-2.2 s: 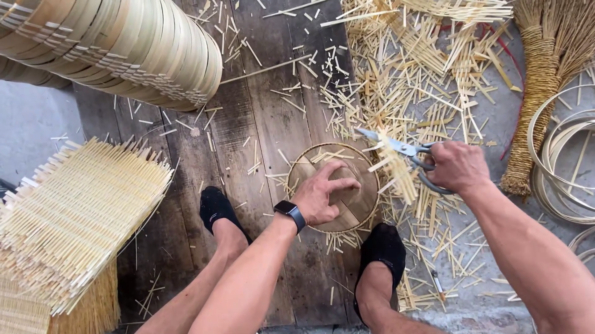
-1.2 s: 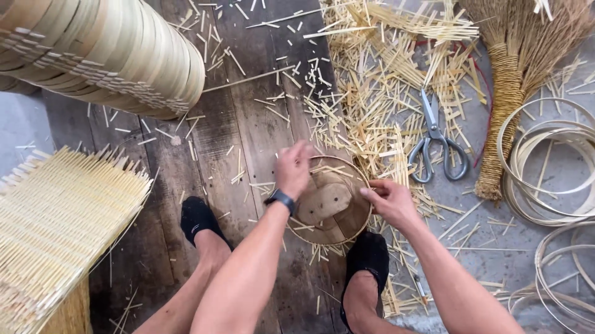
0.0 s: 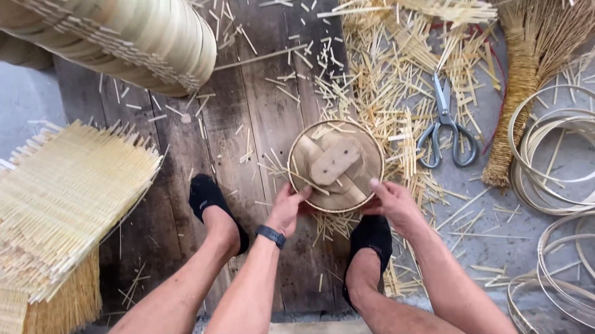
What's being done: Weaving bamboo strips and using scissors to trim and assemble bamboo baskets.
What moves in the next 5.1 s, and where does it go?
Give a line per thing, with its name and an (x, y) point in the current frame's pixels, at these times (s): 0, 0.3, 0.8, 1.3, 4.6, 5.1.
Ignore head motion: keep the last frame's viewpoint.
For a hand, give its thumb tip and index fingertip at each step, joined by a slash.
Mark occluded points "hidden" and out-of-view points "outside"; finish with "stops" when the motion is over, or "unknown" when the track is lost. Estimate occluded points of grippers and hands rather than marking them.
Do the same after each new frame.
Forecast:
round wooden mold with handle: (336, 165) (355, 183) (410, 181) (408, 174) (354, 179) (354, 179)
shallow round bamboo basket: (336, 166) (349, 166) (296, 147) (308, 142) hidden hidden
left hand: (308, 187)/(305, 177) (334, 199)/(322, 175) (247, 152)/(263, 142) (293, 185)/(304, 178) (160, 102)/(152, 78) (201, 152)/(191, 116)
right hand: (372, 183)/(370, 184) (363, 177)/(367, 168) (452, 188)/(414, 161) (446, 184)/(419, 166) unknown

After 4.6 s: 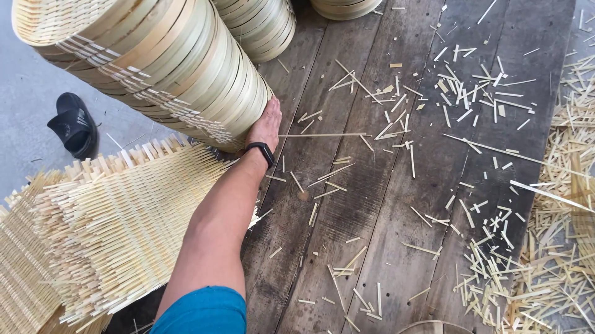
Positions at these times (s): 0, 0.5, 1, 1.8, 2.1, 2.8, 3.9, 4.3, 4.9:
woven bamboo mat: hidden hidden (159, 199) outside outside outside outside stops
left hand: (274, 130)/(281, 107) (289, 204)/(301, 165) (213, 221)/(211, 216) outside (414, 311)/(399, 291) (373, 298)/(369, 287) outside outside outside

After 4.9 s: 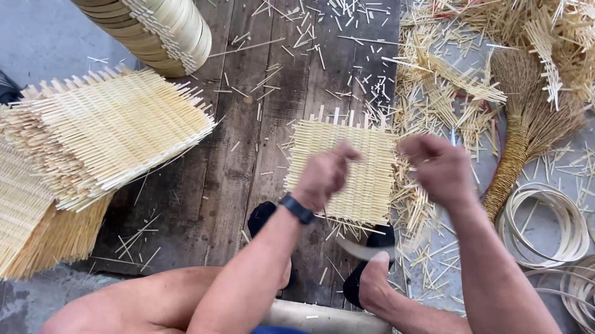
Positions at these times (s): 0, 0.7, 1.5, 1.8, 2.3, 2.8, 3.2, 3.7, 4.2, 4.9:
woven bamboo mat: (344, 171) (344, 171) (344, 171) (344, 171) (344, 171) (344, 171) (344, 171) (351, 154) (351, 158) (356, 158)
bamboo rim hoop: (372, 204) (359, 155) (341, 164) (341, 162) (343, 168) (346, 162) (344, 168) (350, 163) (355, 166) (358, 168)
left hand: (341, 138)/(353, 159) (296, 137)/(309, 145) (300, 156)/(298, 150) (300, 153)/(298, 151) (302, 158)/(298, 157) (305, 155)/(302, 152) (305, 160)/(301, 156) (340, 138)/(339, 124) (353, 136)/(354, 122) (350, 132)/(353, 127)
right hand: (386, 163)/(392, 156) (434, 154)/(401, 159) (378, 163)/(385, 156) (381, 162)/(386, 158) (379, 167)/(385, 163) (385, 162)/(391, 158) (384, 167)/(387, 164) (343, 191)/(344, 209) (344, 202)/(344, 195) (322, 208)/(330, 169)

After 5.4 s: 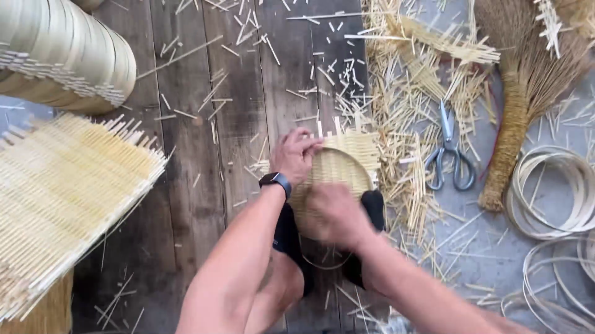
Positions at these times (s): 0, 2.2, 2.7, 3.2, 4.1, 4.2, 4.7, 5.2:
large metal scissors: (449, 147) (449, 147) (449, 147) (449, 147) (483, 149) (486, 154) (527, 230) (487, 149)
round wooden mold with handle: hidden hidden (347, 164) (373, 181) (355, 156) (354, 159) (353, 161) (362, 170)
woven bamboo mat: (333, 184) (333, 170) (349, 160) (377, 188) (357, 162) (354, 164) (353, 166) (363, 172)
bamboo rim hoop: (333, 193) (333, 170) (349, 160) (376, 187) (357, 162) (354, 165) (352, 166) (362, 172)
left hand: (314, 140)/(322, 135) (283, 154)/(287, 162) (342, 187)/(334, 186) (377, 226)/(378, 185) (352, 188)/(362, 147) (347, 185)/(357, 145) (340, 186)/(360, 147) (379, 193)/(359, 145)
right hand: (316, 221)/(309, 202) (372, 119)/(371, 121) (484, 150)/(487, 143) (448, 196)/(468, 181) (455, 180)/(475, 169) (459, 185)/(475, 181) (508, 237)/(505, 231) (445, 165)/(460, 171)

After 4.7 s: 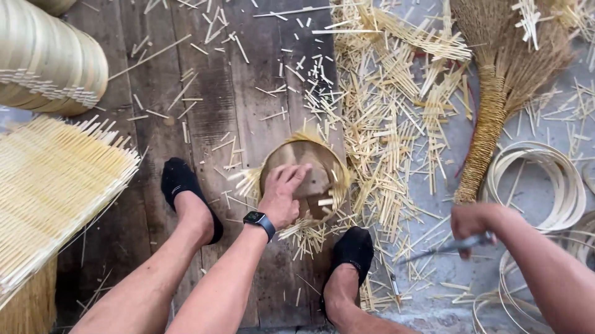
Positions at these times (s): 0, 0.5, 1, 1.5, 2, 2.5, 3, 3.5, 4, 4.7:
large metal scissors: (451, 246) (412, 166) (366, 173) (376, 168) (374, 164) (373, 170) (375, 171) (369, 174) (364, 166) (360, 166)
round wooden mold with handle: (302, 176) (308, 185) (310, 186) (310, 183) (312, 185) (309, 188) (301, 186) (311, 190) (310, 187) (306, 185)
woven bamboo mat: (301, 181) (308, 187) (310, 189) (309, 186) (311, 187) (306, 190) (300, 187) (309, 191) (308, 188) (305, 186)
bamboo rim hoop: (301, 181) (308, 187) (310, 189) (309, 186) (311, 187) (306, 190) (300, 187) (309, 191) (308, 188) (305, 186)
left hand: (291, 200)/(306, 163) (326, 207)/(305, 162) (324, 205)/(306, 165) (316, 202)/(303, 160) (308, 206)/(317, 162) (301, 205)/(323, 174) (332, 208)/(322, 175) (330, 212)/(330, 190) (330, 196)/(286, 165) (321, 197)/(287, 164)
right hand: (463, 250)/(462, 244) (399, 178)/(417, 184) (376, 181)/(391, 173) (390, 172)/(396, 170) (379, 179)/(396, 166) (384, 174)/(395, 174) (384, 179)/(398, 174) (367, 189)/(391, 176) (369, 179)/(389, 169) (364, 184)/(387, 164)

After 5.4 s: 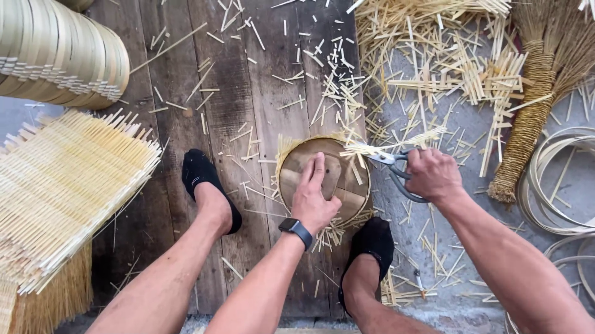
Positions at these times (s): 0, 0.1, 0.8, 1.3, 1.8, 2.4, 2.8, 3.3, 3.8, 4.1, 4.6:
large metal scissors: (390, 161) (393, 159) (388, 158) (388, 156) (388, 159) (387, 159) (417, 150) (435, 145) stops
round wooden mold with handle: (324, 179) (325, 176) (324, 179) (322, 179) (322, 179) (323, 178) (323, 183) (339, 192) (339, 191) (337, 191) (336, 166)
woven bamboo mat: (324, 181) (325, 178) (324, 180) (322, 180) (322, 181) (323, 179) (323, 184) (339, 191) (339, 190) (337, 191) (336, 167)
bamboo rim hoop: (324, 181) (325, 178) (324, 180) (322, 180) (322, 181) (323, 179) (323, 184) (339, 191) (339, 190) (337, 191) (336, 167)
left hand: (335, 195)/(315, 149) (334, 196)/(319, 148) (332, 201)/(343, 159) (345, 201)/(345, 177) (349, 213)/(349, 191) (335, 211)/(339, 206) (332, 189)/(336, 174) (346, 143)/(337, 143) (306, 158)/(302, 156) (302, 169)/(294, 167) (307, 187)/(311, 189)
right hand: (411, 165)/(418, 160) (411, 164)/(419, 162) (408, 165)/(415, 159) (412, 162)/(418, 160) (398, 170)/(416, 162) (397, 171)/(412, 163) (414, 166)/(430, 170) (370, 175)/(370, 171) (377, 192)/(375, 189) (376, 194)/(371, 193) (369, 191)/(363, 195)

